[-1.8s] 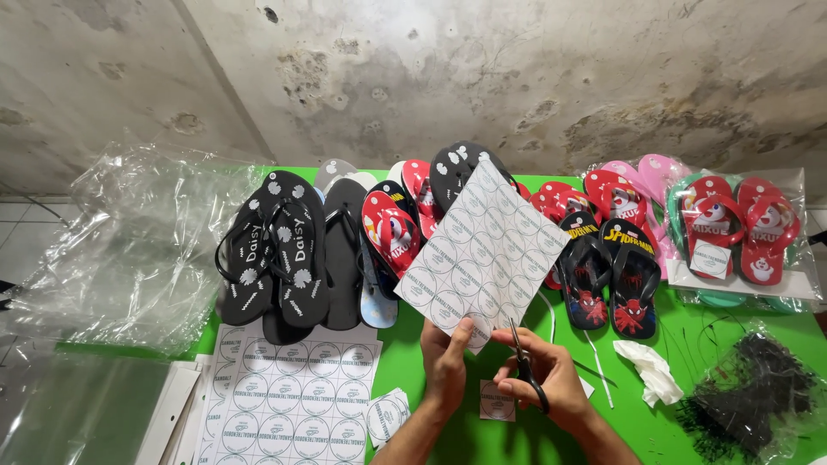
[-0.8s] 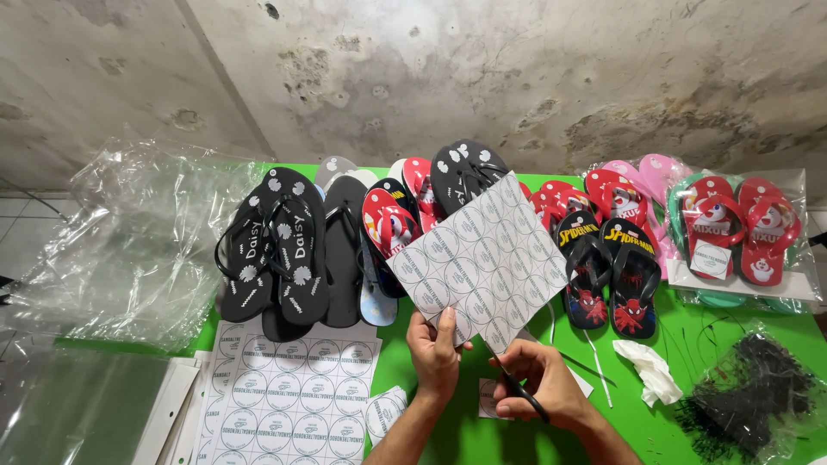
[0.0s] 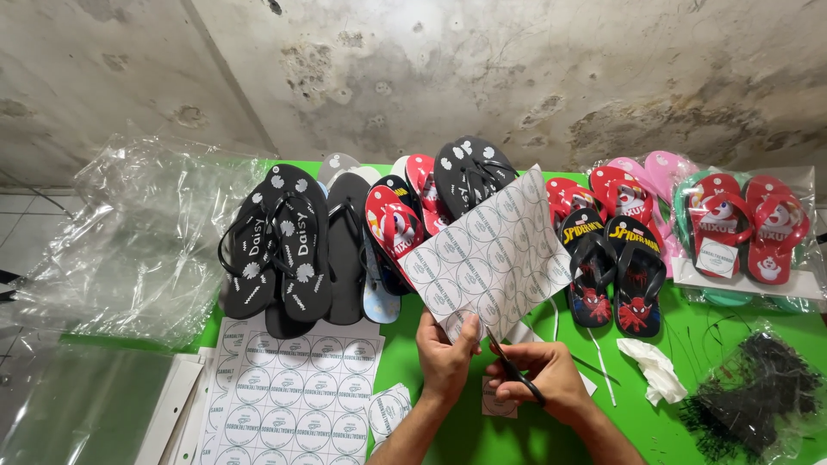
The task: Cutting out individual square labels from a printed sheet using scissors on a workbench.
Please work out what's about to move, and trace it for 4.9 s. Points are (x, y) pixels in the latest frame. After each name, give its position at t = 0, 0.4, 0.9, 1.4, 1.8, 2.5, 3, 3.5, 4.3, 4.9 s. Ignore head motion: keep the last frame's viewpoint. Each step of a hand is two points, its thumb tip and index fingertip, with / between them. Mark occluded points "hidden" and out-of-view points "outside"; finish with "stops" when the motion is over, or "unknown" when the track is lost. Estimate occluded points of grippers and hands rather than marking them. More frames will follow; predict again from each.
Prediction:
left hand: (474, 318)/(459, 320) (478, 324)/(465, 318) (480, 323)/(470, 324) (477, 326)/(459, 304) (476, 327)/(460, 332) (480, 327)/(463, 310) (479, 326)/(462, 305) (479, 327)/(460, 303) (477, 326)/(464, 346) (471, 321)/(451, 304)

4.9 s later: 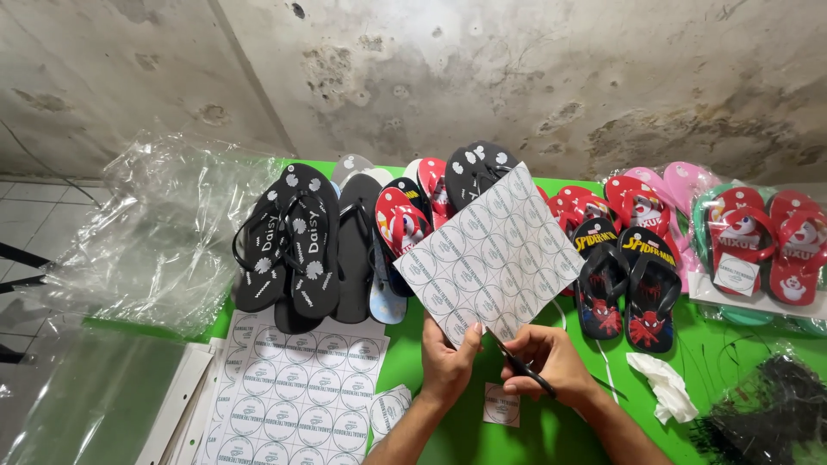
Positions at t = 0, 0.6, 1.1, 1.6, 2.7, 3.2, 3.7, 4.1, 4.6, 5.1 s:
left hand: (476, 326)/(458, 308) (483, 329)/(465, 355) (486, 330)/(470, 354) (464, 323)/(461, 304) (456, 317)/(460, 332) (458, 317)/(463, 327) (458, 317)/(465, 332) stops

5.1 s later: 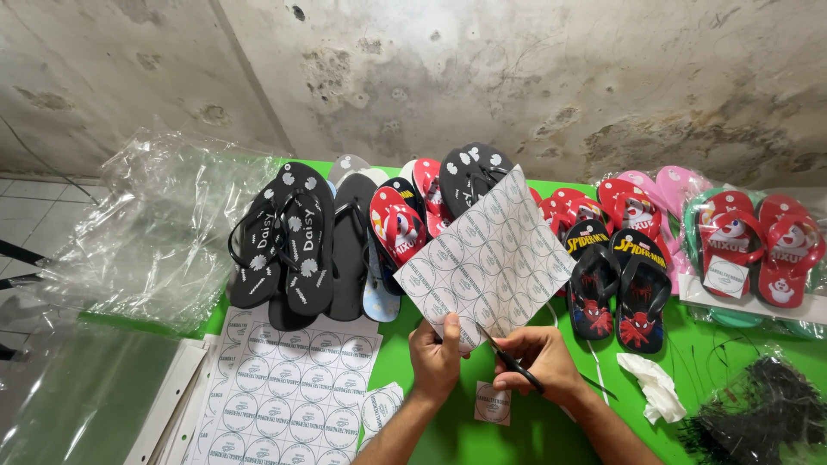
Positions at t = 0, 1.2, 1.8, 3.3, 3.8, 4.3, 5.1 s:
left hand: (453, 318)/(458, 332) (456, 320)/(462, 335) (457, 320)/(463, 331) (458, 322)/(466, 333) (460, 323)/(467, 339) (461, 323)/(468, 349) (463, 325)/(467, 351)

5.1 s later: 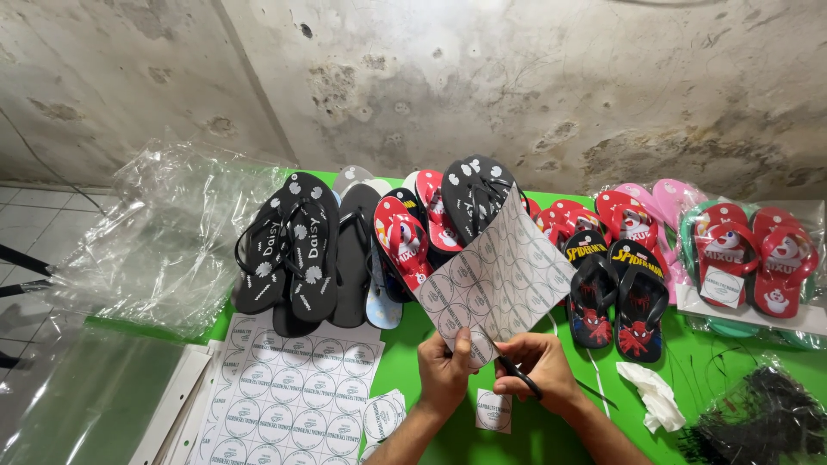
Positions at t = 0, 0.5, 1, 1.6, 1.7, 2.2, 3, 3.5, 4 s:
black-handled scissors: (509, 366) (508, 366) (508, 364) (507, 365) (507, 365) (507, 367) (516, 357) (518, 381) (519, 383)
left hand: (465, 332)/(469, 358) (464, 331)/(470, 356) (465, 332)/(468, 357) (464, 332)/(469, 354) (465, 331)/(467, 355) (455, 327)/(455, 349) (474, 335)/(476, 340) (466, 327)/(478, 348) (458, 329)/(473, 349)
right hand: (497, 390)/(497, 354) (495, 390)/(497, 357) (496, 390)/(497, 354) (497, 390)/(496, 355) (495, 389)/(494, 354) (495, 395)/(503, 356) (493, 368)/(512, 336) (508, 412)/(509, 368) (511, 413)/(510, 369)

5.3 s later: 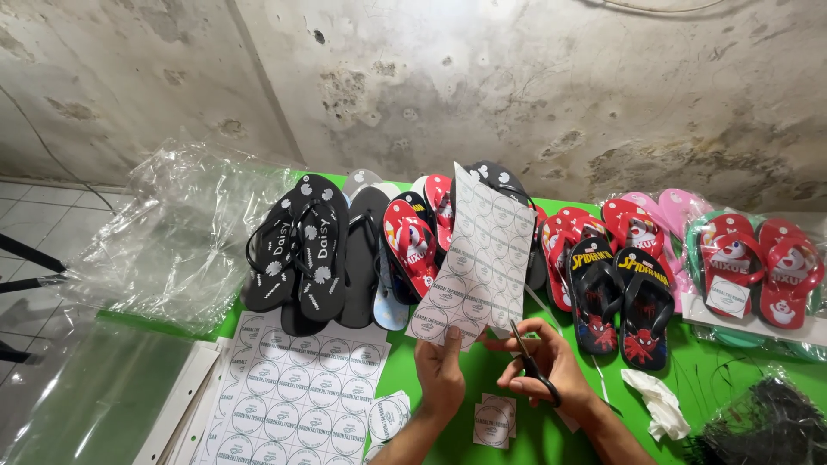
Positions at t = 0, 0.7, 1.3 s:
black-handled scissors: (530, 364) (556, 344) (553, 346)
printed label sheet: (481, 258) (506, 256) (482, 247)
right hand: (508, 381)/(517, 337) (528, 351)/(535, 302) (522, 349)/(533, 307)

